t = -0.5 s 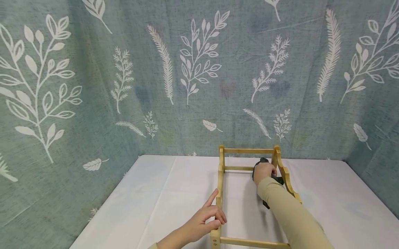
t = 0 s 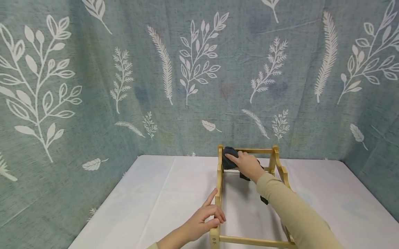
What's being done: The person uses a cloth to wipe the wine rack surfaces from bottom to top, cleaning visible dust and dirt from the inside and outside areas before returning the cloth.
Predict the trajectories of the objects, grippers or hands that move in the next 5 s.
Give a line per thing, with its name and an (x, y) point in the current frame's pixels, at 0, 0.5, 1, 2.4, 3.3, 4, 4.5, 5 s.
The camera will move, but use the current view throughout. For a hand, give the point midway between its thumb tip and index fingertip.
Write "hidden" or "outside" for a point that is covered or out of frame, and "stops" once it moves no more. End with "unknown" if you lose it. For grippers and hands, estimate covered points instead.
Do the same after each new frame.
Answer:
dark gray cloth: (230, 158) (231, 151) (253, 151) (263, 143) (283, 160) (298, 176) (301, 187) (315, 162)
wooden wine rack: (252, 197) (252, 197) (252, 197) (252, 197) (257, 197) (244, 198) (246, 193) (246, 193)
left hand: (213, 220) (213, 221) (213, 220) (213, 220) (215, 221) (189, 195) (183, 172) (201, 197)
right hand: (224, 160) (222, 153) (248, 145) (257, 138) (278, 161) (290, 176) (295, 186) (309, 161)

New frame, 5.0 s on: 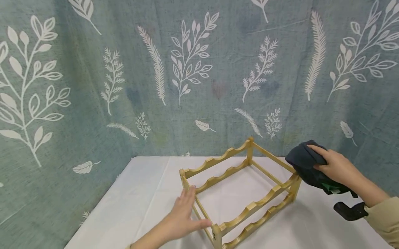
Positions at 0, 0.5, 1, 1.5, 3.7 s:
dark gray cloth: (305, 159) (302, 169) (310, 186) hidden hidden
wooden wine rack: (239, 192) (240, 191) (248, 187) (247, 187) (246, 189)
left hand: (193, 198) (200, 208) (193, 189) (190, 190) unknown
right hand: (300, 159) (301, 165) (310, 185) unknown

